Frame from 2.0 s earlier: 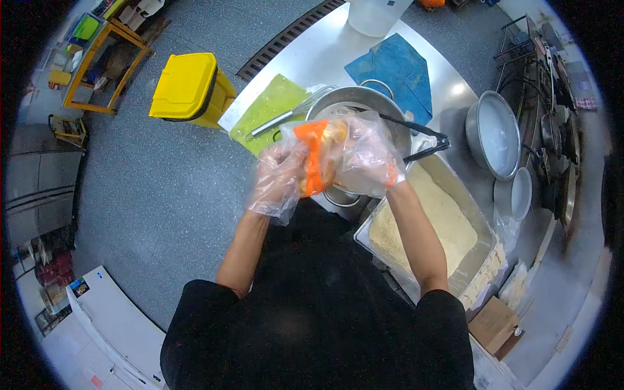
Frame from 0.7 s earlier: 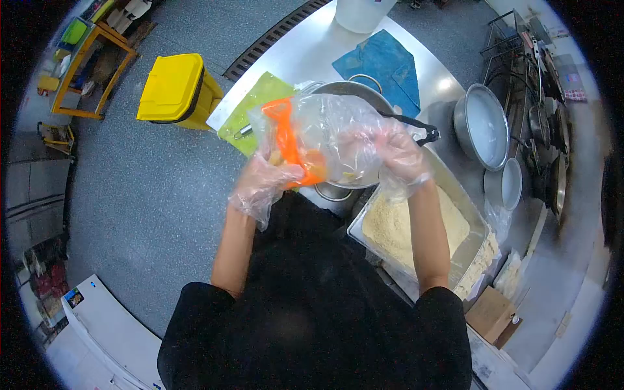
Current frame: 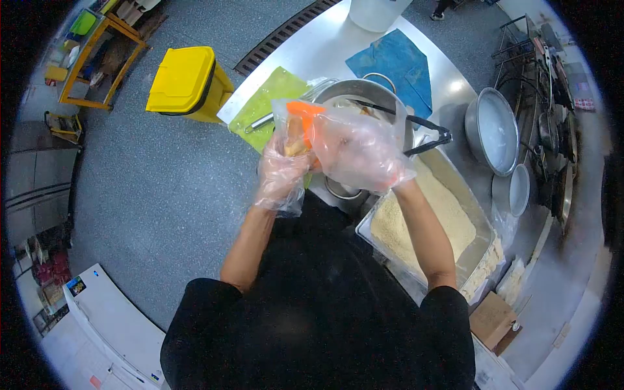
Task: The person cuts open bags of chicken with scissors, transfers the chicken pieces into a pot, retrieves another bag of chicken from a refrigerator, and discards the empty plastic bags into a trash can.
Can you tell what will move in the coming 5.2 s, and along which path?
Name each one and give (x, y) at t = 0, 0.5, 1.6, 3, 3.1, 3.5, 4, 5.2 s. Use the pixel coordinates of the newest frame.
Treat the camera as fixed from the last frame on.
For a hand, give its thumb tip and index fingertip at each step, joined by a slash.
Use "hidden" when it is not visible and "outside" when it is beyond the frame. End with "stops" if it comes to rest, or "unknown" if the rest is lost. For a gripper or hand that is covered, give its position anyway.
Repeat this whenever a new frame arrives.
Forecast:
clear plastic bag with orange band and lettering: (339, 144) (335, 131) (283, 97) (260, 116) (255, 118) (273, 86) (166, 61) (164, 75)
handful of raw chicken pieces: (302, 146) (324, 143) (411, 119) (409, 125) (399, 127) (299, 100) (193, 92) hidden
left hand: (318, 150)/(303, 125) (290, 135)/(281, 107) (229, 133)/(240, 115) (200, 119)/(201, 107) (192, 122)/(196, 109) (204, 100)/(221, 90) (140, 137)/(143, 134) (180, 207)/(191, 208)
right hand: (348, 150)/(343, 128) (390, 155)/(369, 120) (432, 128)/(427, 109) (413, 142)/(421, 120) (407, 141)/(412, 117) (251, 128)/(273, 98) (184, 53)/(197, 39) (179, 62)/(187, 59)

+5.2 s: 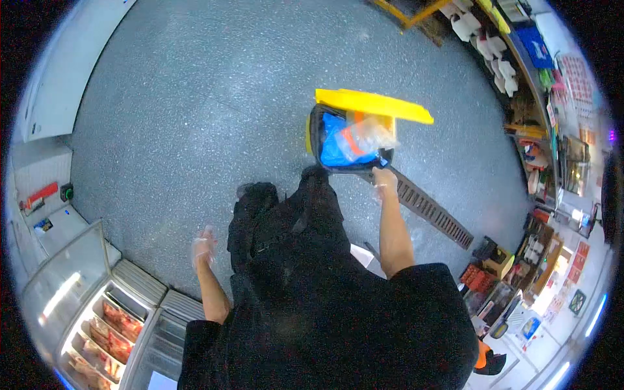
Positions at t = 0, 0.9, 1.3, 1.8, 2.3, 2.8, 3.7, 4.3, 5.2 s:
long clear bag of marinated chicken: hidden hidden (89, 346) (89, 346) (89, 346) (91, 346) (103, 343) (128, 323) (118, 328)
left hand: (208, 228)/(212, 231) (153, 247)/(161, 248) (127, 295)/(141, 295) (172, 302)/(175, 290) (141, 333)/(147, 329) (124, 320)/(128, 316) (104, 342)/(108, 338) (125, 328)/(130, 321) (115, 330)/(119, 325)
right hand: (375, 169)/(377, 175) (230, 149)/(229, 145) (140, 158)/(140, 156) (88, 230)/(89, 227) (85, 331)/(84, 329) (88, 351)/(88, 348) (98, 350)/(101, 352) (99, 364)/(100, 363) (93, 359)/(94, 359)

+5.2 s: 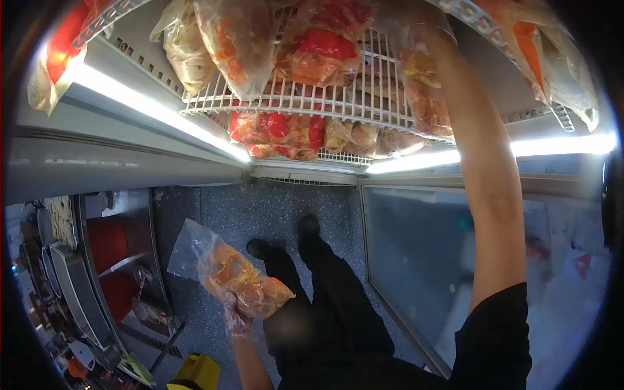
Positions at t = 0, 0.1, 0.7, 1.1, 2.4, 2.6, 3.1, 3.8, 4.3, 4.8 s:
long clear bag of marinated chicken: (232, 276) (234, 276) (228, 277) (226, 279) (224, 259) (255, 207) (316, 136) (399, 53) stops
bag of chicken with orange band: hidden hidden hidden hidden (384, 32) (445, 102) (434, 197) (294, 227) (288, 211) (293, 235)
left hand: (229, 297)/(232, 282) (230, 298)/(232, 283) (224, 297)/(227, 285) (223, 300)/(227, 288) (220, 295)/(216, 273) (241, 269)/(233, 228) (415, 185)/(408, 157) (289, 265)/(268, 211) (285, 238)/(271, 211) (274, 260)/(255, 231)
right hand: outside outside outside outside (413, 41)/(435, 27) (478, 140)/(498, 136) (444, 260)/(484, 240) (320, 267)/(313, 230) (310, 249)/(307, 219) (370, 195)/(362, 168)

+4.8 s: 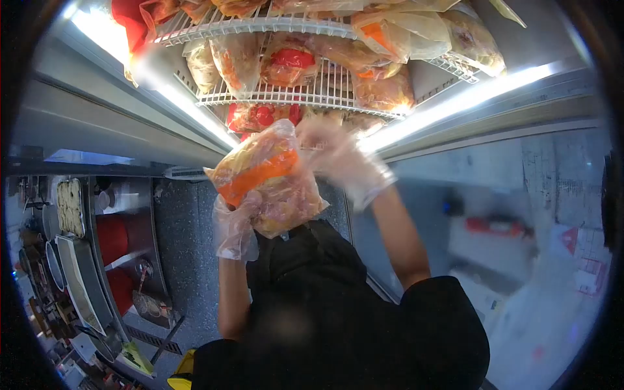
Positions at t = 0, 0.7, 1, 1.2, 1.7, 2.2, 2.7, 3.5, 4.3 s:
long clear bag of marinated chicken: (353, 55) (337, 50) (317, 35) hidden hidden hidden hidden hidden hidden
bag of chicken with orange band: (268, 178) (223, 228) (219, 246) (219, 243) (215, 248) (206, 275) (214, 263) (214, 263) (221, 256)
clear bag of chicken: (383, 91) (383, 91) (383, 91) (383, 91) (395, 68) (369, 72) (358, 80) (351, 72) (295, 86)
left hand: (254, 194)/(243, 179) (209, 237)/(206, 230) (209, 252)/(202, 248) (207, 250)/(203, 246) (206, 256)/(201, 250) (196, 279)/(192, 272) (203, 272)/(200, 264) (202, 272)/(201, 266) (210, 269)/(204, 260)
right hand: (314, 144)/(310, 129) (349, 61)/(331, 54) (302, 37)/(307, 22) (361, 67)/(361, 50) (373, 56)/(379, 48) (364, 59)/(368, 44) (372, 92)/(377, 93) (390, 76)/(375, 55) (231, 260)/(227, 246)

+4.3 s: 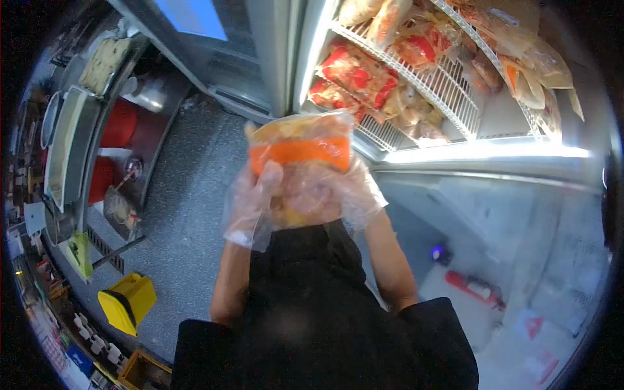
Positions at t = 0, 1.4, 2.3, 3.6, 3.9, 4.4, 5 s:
bag of chicken with orange band: (302, 166) (348, 327) (258, 388) (160, 358) (120, 336) (82, 306) (70, 293)
left hand: (286, 171)/(272, 162) (340, 344)/(338, 325) outside/(248, 383) (156, 368)/(158, 360) (127, 348)/(130, 337) (83, 309)/(81, 301) (67, 305)/(69, 302)
right hand: (312, 174)/(313, 159) (353, 332)/(354, 327) outside/(261, 383) (160, 354)/(161, 351) (117, 333)/(117, 330) (73, 300)/(73, 298) (65, 272)/(67, 272)

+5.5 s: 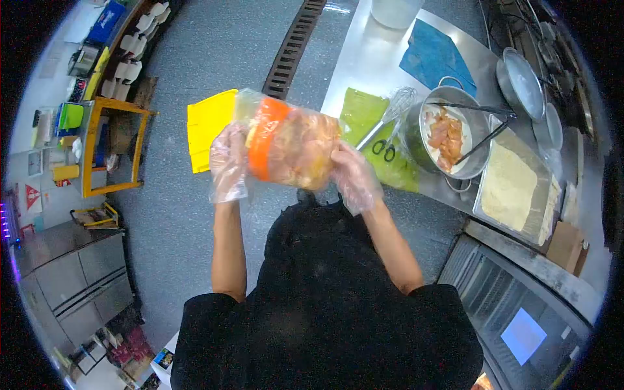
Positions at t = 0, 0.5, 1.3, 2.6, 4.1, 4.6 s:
bag of chicken with orange band: (290, 142) (283, 158) (242, 168) (192, 183) (164, 200) (186, 199)
black-handled scissors: (385, 148) (385, 148) (385, 148) (387, 143) (386, 175) (371, 158)
left hand: (237, 128)/(246, 126) (253, 157)/(279, 144) (222, 191)/(245, 162) (156, 208)/(181, 169) (146, 239)/(154, 193) (152, 225)/(170, 191)
right hand: (335, 152)/(326, 138) (291, 154)/(291, 138) (256, 181)/(262, 161) (377, 156)/(378, 148) (378, 177)/(388, 178) (347, 178)/(350, 165)

